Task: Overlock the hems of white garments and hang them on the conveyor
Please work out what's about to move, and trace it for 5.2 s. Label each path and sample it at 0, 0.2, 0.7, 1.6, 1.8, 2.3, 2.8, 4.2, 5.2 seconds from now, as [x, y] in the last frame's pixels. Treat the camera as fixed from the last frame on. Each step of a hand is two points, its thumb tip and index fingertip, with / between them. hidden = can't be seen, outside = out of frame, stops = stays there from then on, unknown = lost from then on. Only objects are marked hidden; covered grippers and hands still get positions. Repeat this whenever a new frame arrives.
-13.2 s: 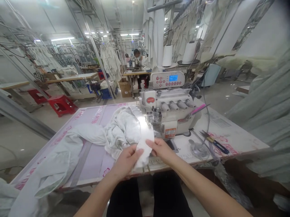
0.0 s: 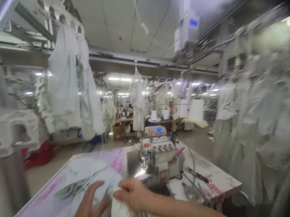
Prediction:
white garment with elastic band: [93, 181] [96, 207] [98, 209] [99, 211] [113, 196] [128, 193] [129, 186] [125, 200] [122, 196]
right hand: [115, 195]/[128, 197] [119, 199]/[129, 200] outside [113, 211]/[115, 216] [130, 192]/[129, 201] [151, 186]/[151, 196] [150, 181]/[149, 188] outside outside

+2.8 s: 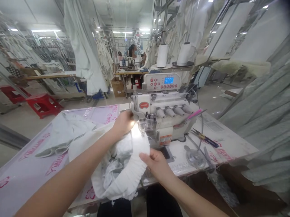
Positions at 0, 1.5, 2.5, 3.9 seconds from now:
white garment with elastic band: [111, 160] [101, 184] [97, 177] [93, 208]
left hand: [134, 119]/[137, 117] outside [105, 157]/[111, 149] outside
right hand: [141, 155]/[141, 161] outside outside outside

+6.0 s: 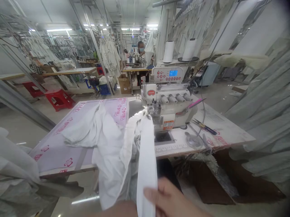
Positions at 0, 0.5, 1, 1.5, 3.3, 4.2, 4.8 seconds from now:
white garment with elastic band: [114, 151] [116, 151] [102, 152] [100, 148] [110, 166] [109, 153] [114, 140]
left hand: outside [118, 138]/[117, 130] [70, 131]/[72, 127] [133, 132]/[129, 128] outside [123, 128]/[126, 127] [123, 106]/[123, 107]
right hand: [147, 179]/[148, 193] [157, 180]/[150, 192] [136, 175]/[136, 187] [144, 176]/[141, 187] [147, 203]/[148, 214] unknown

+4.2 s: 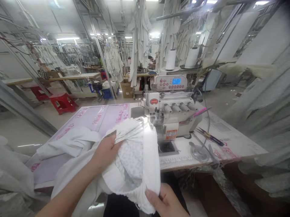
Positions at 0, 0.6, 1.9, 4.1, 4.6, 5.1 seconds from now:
white garment with elastic band: [109, 168] [114, 153] [100, 160] [101, 153] [101, 151] [104, 135]
left hand: [124, 140]/[127, 137] [125, 115]/[125, 116] [133, 151]/[123, 138] [137, 177]/[141, 179] unknown

